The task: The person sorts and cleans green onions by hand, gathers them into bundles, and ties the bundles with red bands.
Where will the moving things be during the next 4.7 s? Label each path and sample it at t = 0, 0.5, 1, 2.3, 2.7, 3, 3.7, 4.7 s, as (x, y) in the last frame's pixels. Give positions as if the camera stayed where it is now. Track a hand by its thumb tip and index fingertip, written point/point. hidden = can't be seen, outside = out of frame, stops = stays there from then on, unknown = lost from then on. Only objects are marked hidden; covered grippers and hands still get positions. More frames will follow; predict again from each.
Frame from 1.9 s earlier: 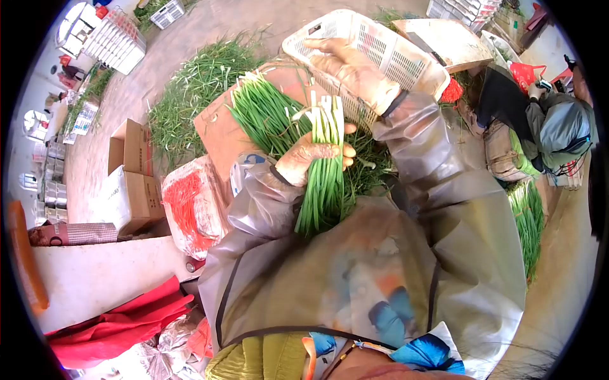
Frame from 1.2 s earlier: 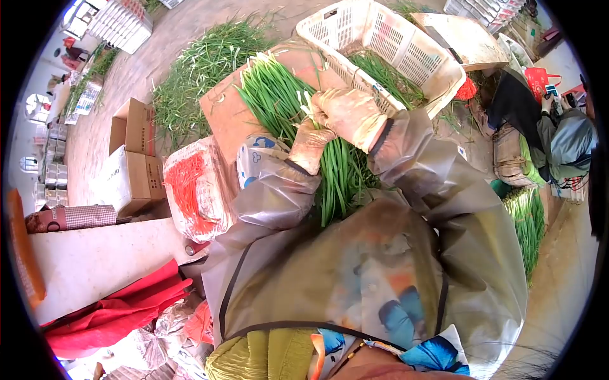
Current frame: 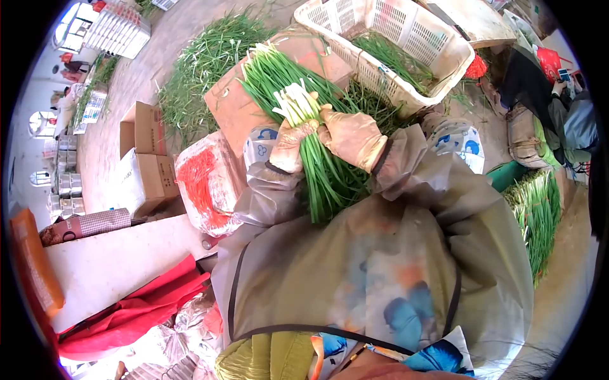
small bunch of green onions: (317, 150) (236, 122) (258, 108) (344, 63) (322, 55) (286, 48) hidden hidden
large bundle of green onions: (276, 78) (276, 78) (276, 78) (276, 78) (276, 78) (276, 78) (280, 101) (295, 96)
left hand: (315, 123)/(316, 98) (143, 141)/(133, 132) (222, 106)/(220, 85) (317, 114)/(313, 107) (355, 145)/(358, 134) (305, 154)/(316, 136) (254, 84)/(249, 85) (278, 73)/(254, 77)
right hand: (321, 128)/(327, 117) (394, 107)/(395, 103) (354, 61)/(345, 57) (337, 49)/(336, 50) (310, 39)/(310, 42) (268, 34)/(269, 31) (256, 71)/(270, 49) (275, 68)/(289, 55)

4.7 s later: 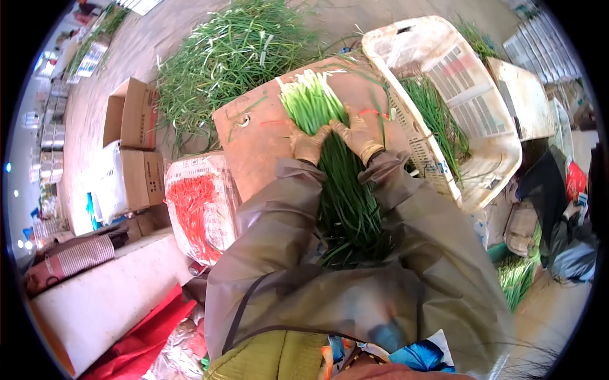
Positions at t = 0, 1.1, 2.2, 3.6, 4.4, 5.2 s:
large bundle of green onions: (335, 157) (321, 156) (317, 153) (345, 157) (318, 156) (306, 158)
red tie band: (369, 112) (275, 122) hidden (350, 116) (332, 101) (323, 109)
left hand: (328, 129)/(292, 118) (272, 139)/(265, 132) (259, 149)/(259, 143) (339, 119)/(340, 114) (324, 104)/(327, 101) (319, 114)/(321, 105)
right hand: (328, 125)/(347, 105) (303, 133)/(331, 99) (304, 130)/(336, 100) (383, 146)/(384, 144) (327, 114)/(329, 113) (319, 113)/(321, 112)

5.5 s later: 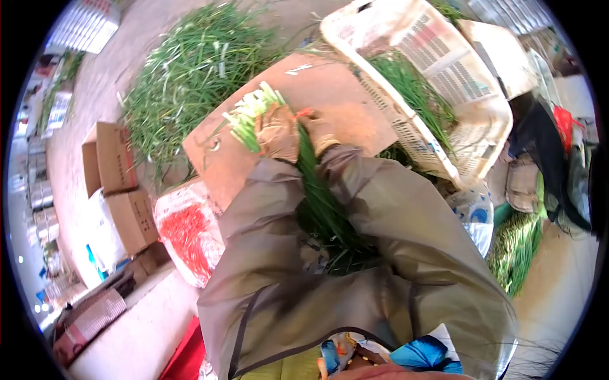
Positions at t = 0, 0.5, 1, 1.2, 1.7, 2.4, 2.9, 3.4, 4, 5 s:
large bundle of green onions: (306, 166) (309, 170) (309, 169) (310, 169) (303, 171) (315, 174) (445, 212) (397, 178) (344, 164) (297, 164)
red tie band: (304, 114) (305, 113) (301, 114) (301, 114) (290, 126) (291, 131) (322, 150) (281, 177) (280, 90) (310, 139)
left hand: (295, 118)/(289, 108) (294, 120)/(289, 109) (295, 119)/(288, 110) (296, 119)/(288, 111) (300, 137)/(290, 120) (288, 151)/(279, 146) (390, 196)/(416, 169) (344, 181)/(378, 145) (350, 187)/(351, 166) (281, 175)/(257, 141)
right hand: (297, 118)/(299, 116) (300, 117)/(301, 114) (299, 119)/(298, 117) (301, 117)/(299, 115) (302, 111)/(301, 113) (315, 177)/(318, 148) (424, 174)/(407, 142) (321, 158)/(325, 138) (365, 178)/(362, 133) (326, 155)/(327, 165)

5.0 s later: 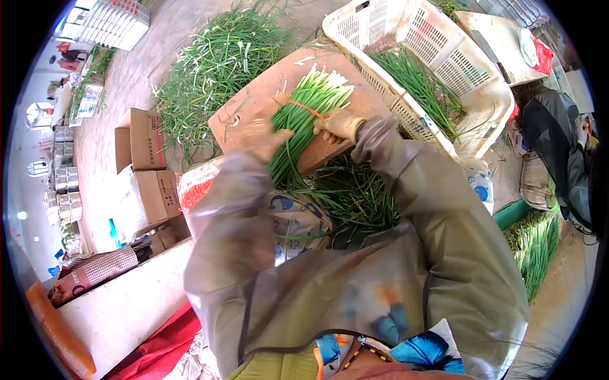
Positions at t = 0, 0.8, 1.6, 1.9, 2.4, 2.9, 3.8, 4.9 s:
large bundle of green onions: (295, 128) (285, 126) (291, 131) (296, 126) (305, 116) (359, 148) (456, 233) (393, 181)
red tie band: (304, 107) (310, 119) (312, 113) (313, 112) (313, 111) (357, 125) (331, 292) (396, 251)
left hand: (282, 137)/(264, 110) (316, 120)/(292, 96) (326, 128)/(302, 109) (327, 133)/(300, 106) (333, 130)/(306, 96) (377, 170)/(370, 105) (399, 281)/(426, 211) (379, 197)/(391, 166)
right hand: (318, 120)/(321, 131) (320, 122)/(323, 131) (350, 90)/(359, 91) (352, 86)/(355, 86) (473, 94)/(472, 89) (416, 130)/(411, 110) (463, 276)/(421, 280) (465, 217)/(459, 195)

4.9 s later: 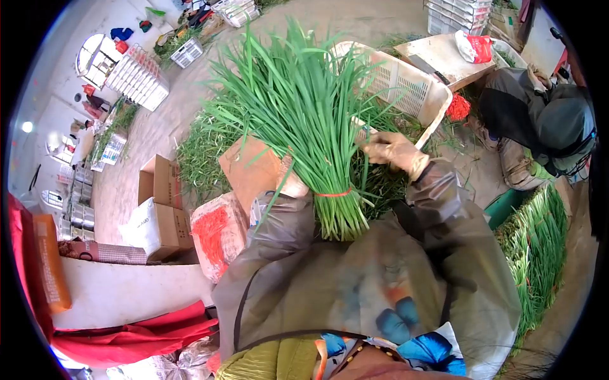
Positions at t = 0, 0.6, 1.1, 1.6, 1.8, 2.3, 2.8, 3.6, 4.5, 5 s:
large bundle of green onions: (309, 138) (314, 133) (312, 132) (265, 158) (269, 164) (268, 166) (298, 138) (292, 148) (323, 139) (325, 150)
red tie band: (333, 195) (337, 205) (334, 206) (298, 197) (293, 192) (294, 202) (312, 206) (308, 208) (341, 192) (336, 196)
yellowed green onion leaf: hidden (315, 22) (355, 11) (397, 75) (403, 91) (389, 172) hidden hidden hidden hidden
left hand: (299, 145)/(309, 132) (311, 150)/(318, 139) (320, 151)/(323, 141) (247, 150)/(246, 135) (247, 154)/(248, 140) (261, 150)/(262, 138) (296, 135)/(300, 126) (301, 140)/(303, 130) (312, 153)/(318, 144) (311, 157)/(322, 148)
right hand: (368, 147)/(366, 141) (379, 44)/(374, 40) (349, 24)/(350, 20) (429, 46)/(420, 41) (448, 58)/(439, 52) (423, 87)/(418, 79) (316, 70)/(326, 65) (336, 137)/(333, 131) (332, 143)/(334, 126) (343, 146)/(351, 133)

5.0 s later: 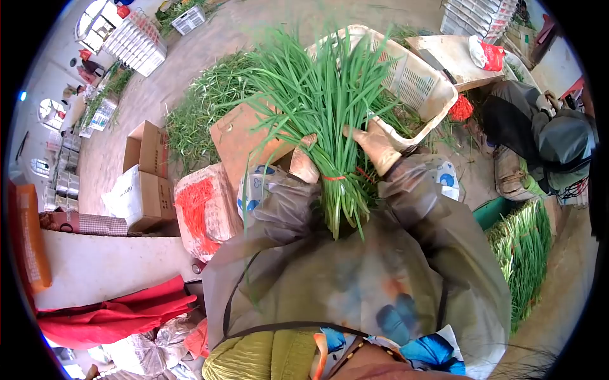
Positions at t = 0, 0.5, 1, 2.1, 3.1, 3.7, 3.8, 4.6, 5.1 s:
large bundle of green onions: (328, 128) (321, 129) (314, 139) (319, 137) (311, 139) (307, 129) (314, 126) (329, 129) (327, 133)
left hand: (313, 134)/(326, 126) (302, 143)/(317, 133) (301, 145)/(319, 137) (311, 146)/(322, 138) (308, 135)/(322, 126) (309, 131)/(318, 122) (315, 132)/(322, 122) (335, 151)/(327, 131) (341, 151)/(330, 132)
right hand: (348, 127)/(356, 115) (327, 160)/(325, 139) (346, 153)/(345, 144) (340, 140)/(340, 137) (351, 131)/(349, 127) (353, 171)/(358, 152) (342, 165)/(354, 141) (416, 79)/(424, 70) (333, 112)/(336, 106)

